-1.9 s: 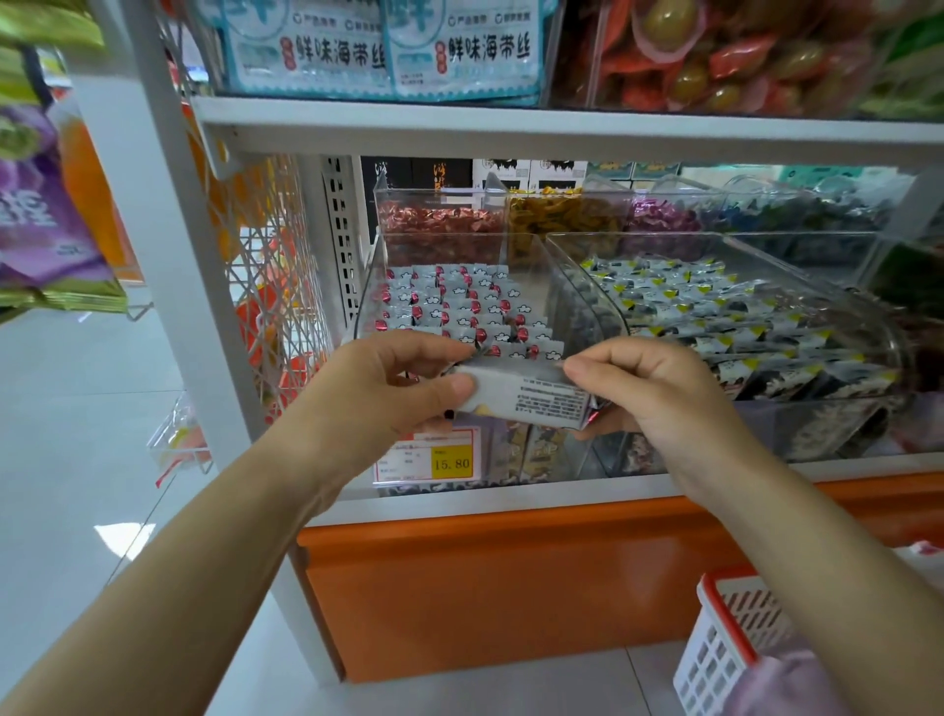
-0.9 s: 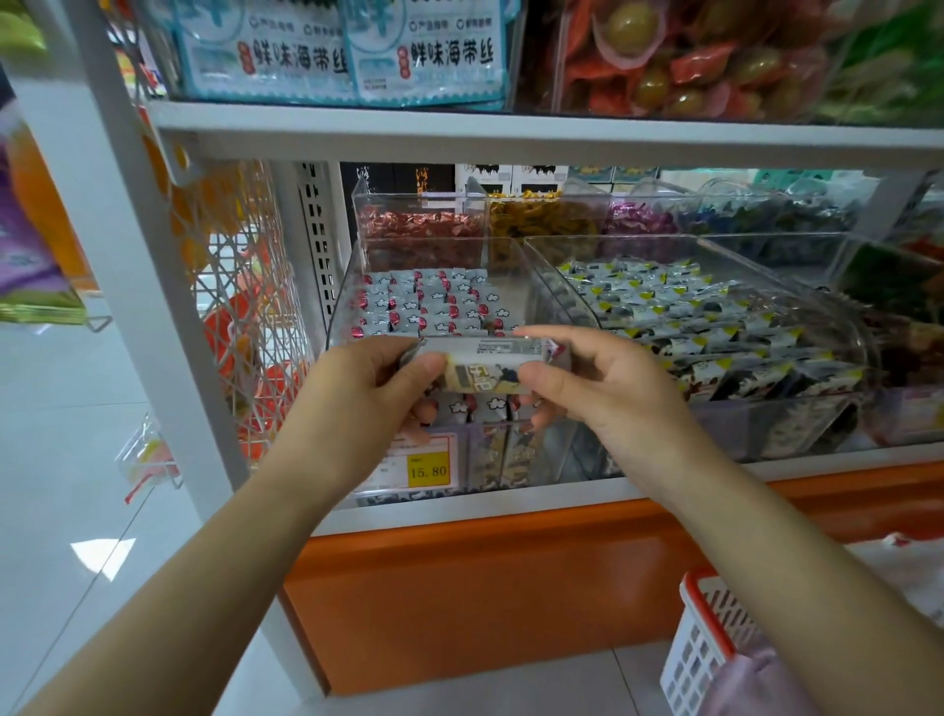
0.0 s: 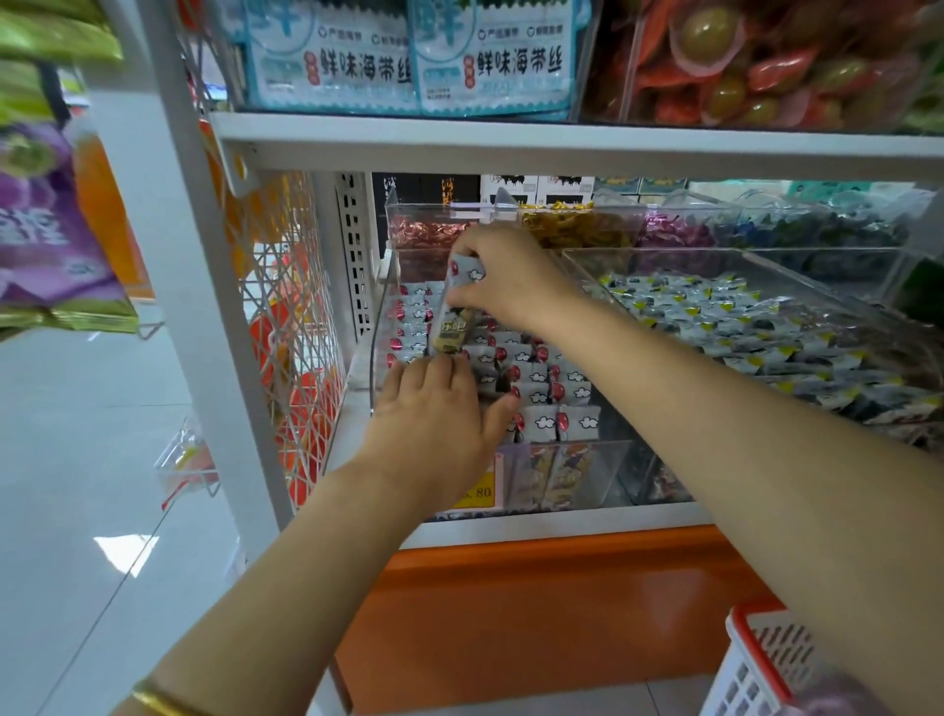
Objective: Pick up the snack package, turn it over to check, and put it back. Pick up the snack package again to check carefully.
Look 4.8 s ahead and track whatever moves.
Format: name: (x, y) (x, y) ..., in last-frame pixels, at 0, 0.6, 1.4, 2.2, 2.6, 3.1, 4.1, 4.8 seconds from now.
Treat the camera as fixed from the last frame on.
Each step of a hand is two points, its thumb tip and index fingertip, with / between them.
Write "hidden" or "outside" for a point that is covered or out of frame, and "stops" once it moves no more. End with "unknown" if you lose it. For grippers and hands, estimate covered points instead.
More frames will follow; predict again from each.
white and yellow cartoon snack bar: hidden hidden (542, 338) (541, 350) (552, 347) (547, 346) (570, 390) (557, 404)
left hand: (509, 392)/(463, 347) (500, 400)/(453, 341) (464, 348)/(441, 308) (468, 351)/(482, 354) (486, 379)/(486, 340) (486, 371)/(494, 362) (540, 389)/(536, 357) (528, 378)/(518, 391)
right hand: (443, 289)/(450, 257) (433, 306)/(432, 305) (602, 301)/(595, 306) (611, 363)/(603, 326) (626, 361)/(634, 330) (629, 360)/(626, 315) (606, 346)/(602, 370) (586, 356)/(582, 375)

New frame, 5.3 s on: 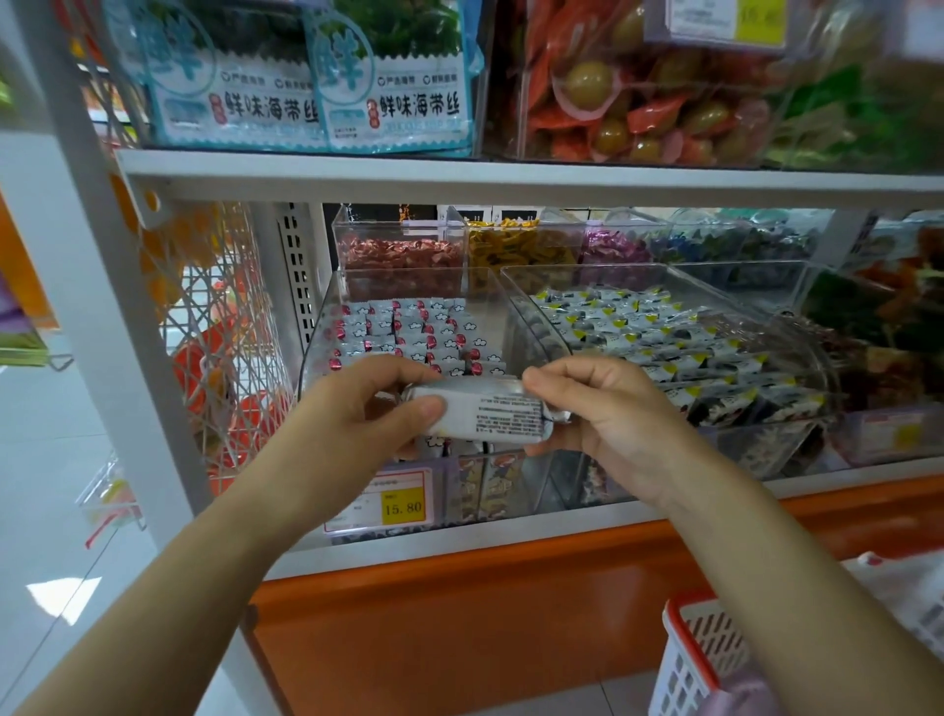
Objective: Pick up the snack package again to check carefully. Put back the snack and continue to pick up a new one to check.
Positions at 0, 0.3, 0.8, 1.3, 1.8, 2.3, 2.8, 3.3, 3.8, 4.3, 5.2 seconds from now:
white and yellow cartoon snack bar: (484, 410) (450, 374) (448, 290) (399, 318) hidden hidden hidden hidden hidden hidden hidden
white and yellow cartoon snack bar: hidden hidden hidden hidden hidden (381, 321) (467, 313) (471, 349) (473, 368) (474, 386) (480, 406)
left hand: (435, 396)/(448, 385) (414, 363)/(432, 374) (429, 359)/(391, 345) (429, 366)/(391, 342) (426, 368)/(394, 349) (421, 367)/(393, 361) (394, 334)/(397, 323) (399, 355)/(401, 373) (418, 383)/(410, 328) (441, 379)/(442, 353) (438, 384)/(442, 404)
right hand: (526, 379)/(513, 399) (477, 380)/(482, 323) (453, 276)/(464, 270) (387, 308)/(397, 294) (394, 305)/(375, 300) (377, 285)/(384, 296) (525, 285)/(523, 288) (540, 342)/(534, 329) (535, 339)/(532, 348) (511, 362)/(502, 354) (512, 355)/(506, 367)

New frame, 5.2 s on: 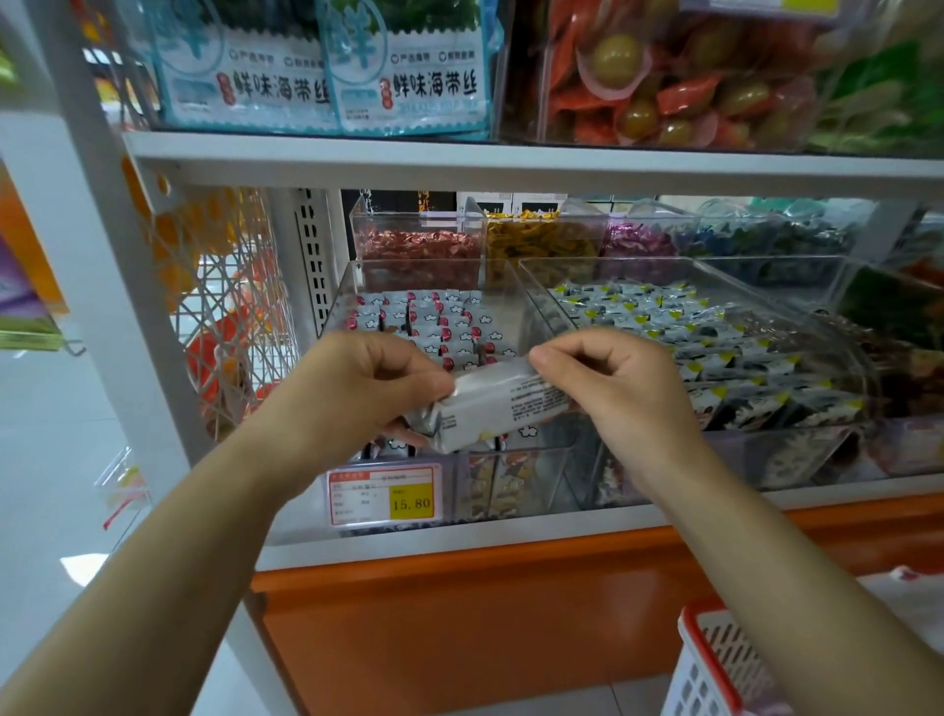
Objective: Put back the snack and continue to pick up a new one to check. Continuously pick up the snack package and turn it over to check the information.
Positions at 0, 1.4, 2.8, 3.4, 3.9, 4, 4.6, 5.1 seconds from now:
white and yellow cartoon snack bar: (493, 403) (477, 314) hidden hidden hidden hidden hidden hidden
white and yellow cartoon snack bar: hidden hidden hidden (465, 343) (473, 347) (477, 345) (502, 373) (497, 384)
left hand: (450, 379)/(454, 400) (437, 360)/(412, 339) (445, 374)/(414, 343) (406, 347)/(401, 320) (389, 337)/(400, 361) (395, 337)/(403, 362) (440, 368)/(459, 337) (431, 364)/(450, 363)
right hand: (528, 351)/(521, 364) (489, 297)/(492, 301) (388, 276)/(390, 281) (532, 308)/(518, 319) (546, 343)/(532, 330) (549, 342)/(539, 328) (546, 344)/(534, 341) (523, 374)/(517, 367)

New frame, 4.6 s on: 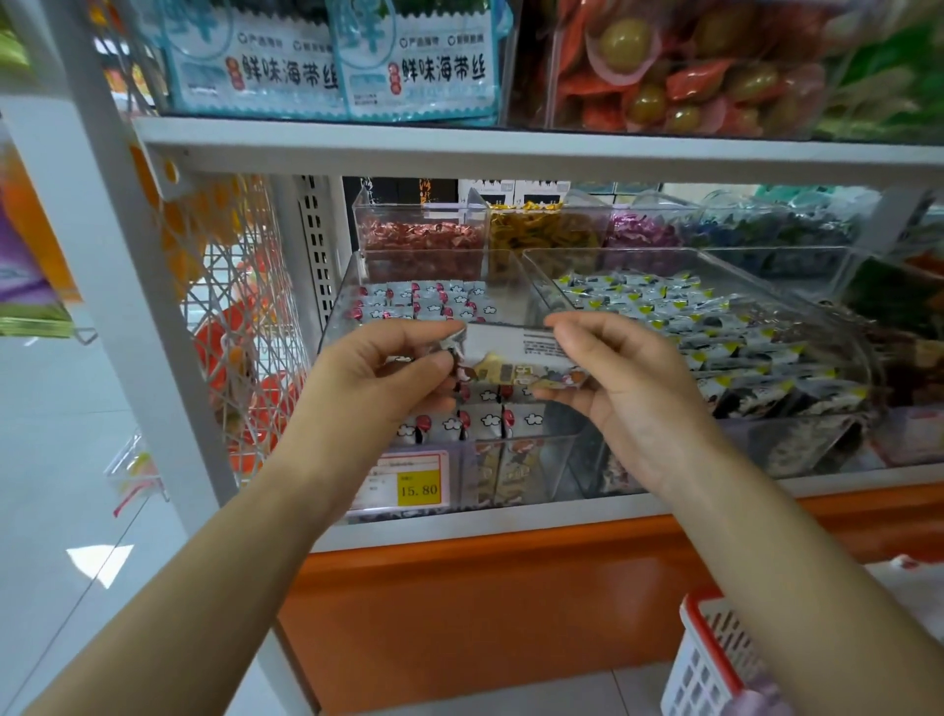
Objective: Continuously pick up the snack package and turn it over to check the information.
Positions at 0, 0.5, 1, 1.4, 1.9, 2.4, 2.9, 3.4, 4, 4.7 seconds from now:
white and yellow cartoon snack bar: (509, 360) (504, 370) (510, 399) (496, 396) (505, 390) (502, 390) (482, 293) (409, 274) hidden hidden
left hand: (447, 355)/(466, 324) (438, 350)/(457, 349) (484, 376)/(487, 383) (467, 365)/(481, 377) (462, 369)/(478, 351) (454, 361)/(475, 349) (450, 327)/(419, 293) (460, 353)/(426, 320) (455, 351)/(426, 319) (426, 315)/(395, 278)
right hand: (553, 331)/(540, 328) (529, 361)/(524, 353) (518, 349)/(518, 358) (521, 348)/(518, 350) (557, 364)/(535, 372) (546, 356)/(537, 376) (506, 268)/(515, 260) (403, 245)/(410, 235) (395, 271)/(390, 268) (459, 218)/(460, 222)

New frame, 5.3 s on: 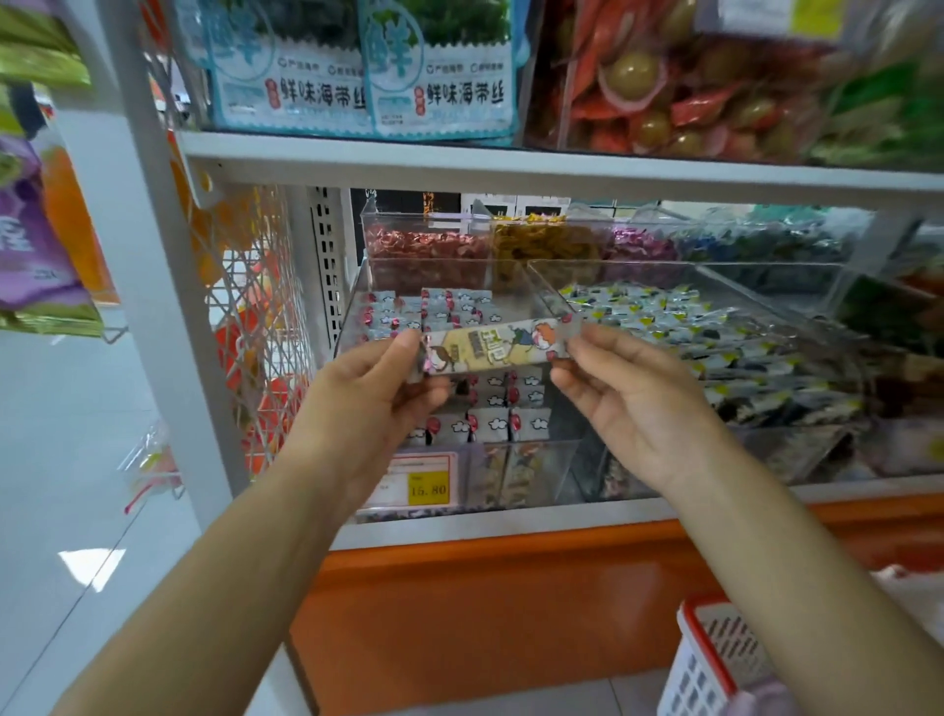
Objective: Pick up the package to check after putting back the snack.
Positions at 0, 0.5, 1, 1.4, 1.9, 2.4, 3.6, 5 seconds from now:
white and yellow cartoon snack bar: (493, 347) (508, 348) (505, 369) (511, 383) (503, 390) (514, 383) (487, 262) hidden
left hand: (412, 333)/(436, 374) (432, 338)/(440, 368) (458, 351)/(466, 336) (481, 373)/(479, 365) (471, 357)/(469, 388) (474, 365)/(495, 360) (470, 303)/(428, 297) (444, 362)/(429, 353)
right hand: (565, 346)/(563, 331) (577, 334)/(572, 340) (542, 352)/(532, 333) (546, 344)/(540, 353) (542, 347)/(531, 357) (563, 340)/(539, 373) (498, 242)/(513, 251) (465, 284)/(442, 276)

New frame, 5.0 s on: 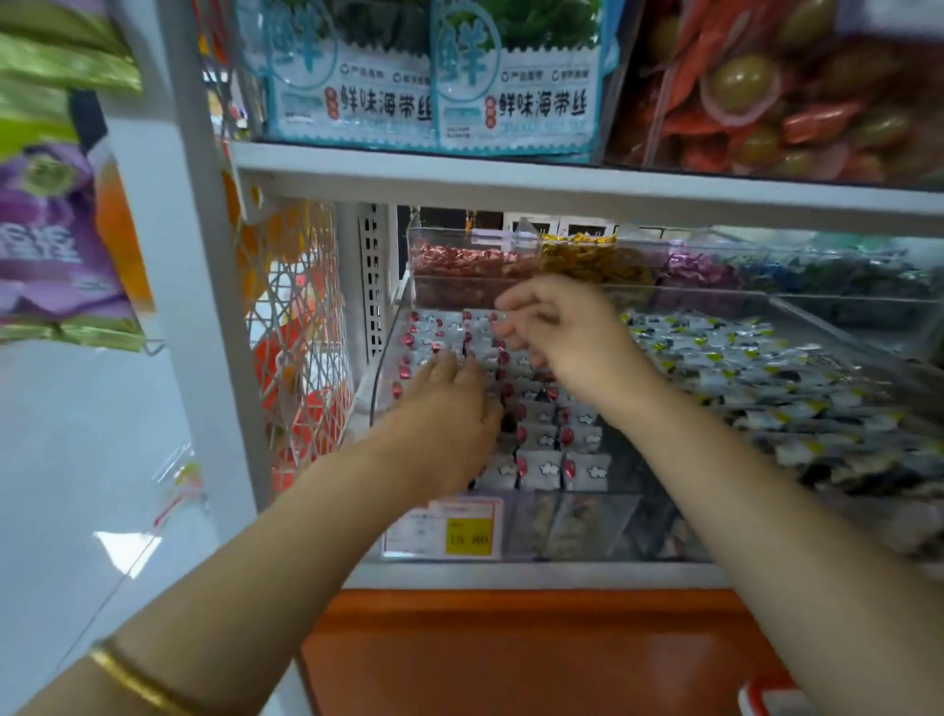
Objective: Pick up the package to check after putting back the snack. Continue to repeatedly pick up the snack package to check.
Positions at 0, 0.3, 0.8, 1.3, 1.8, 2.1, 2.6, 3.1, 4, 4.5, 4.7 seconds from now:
white and yellow cartoon snack bar: hidden (498, 462) (509, 447) (563, 388) (547, 397) (558, 391) (553, 421) (571, 454) (566, 470) (548, 431) (569, 408)
left hand: (490, 397)/(473, 383) (480, 438)/(476, 379) (512, 495)/(469, 393) (511, 424)/(484, 426) (448, 367)/(455, 433) (462, 372)/(486, 445) (488, 421)/(507, 380) (530, 436)/(535, 421) (529, 463)/(525, 437) (490, 410)/(510, 427) (484, 376)/(517, 408)
right hand: (518, 312)/(493, 302) (493, 432)/(486, 433) (520, 400)/(512, 410) (650, 363)/(635, 372) (639, 398)/(622, 398) (647, 402)/(643, 381) (618, 411)/(612, 376) (615, 415)/(617, 440) (603, 433)/(603, 458) (637, 429)/(586, 402) (608, 401)/(607, 367)

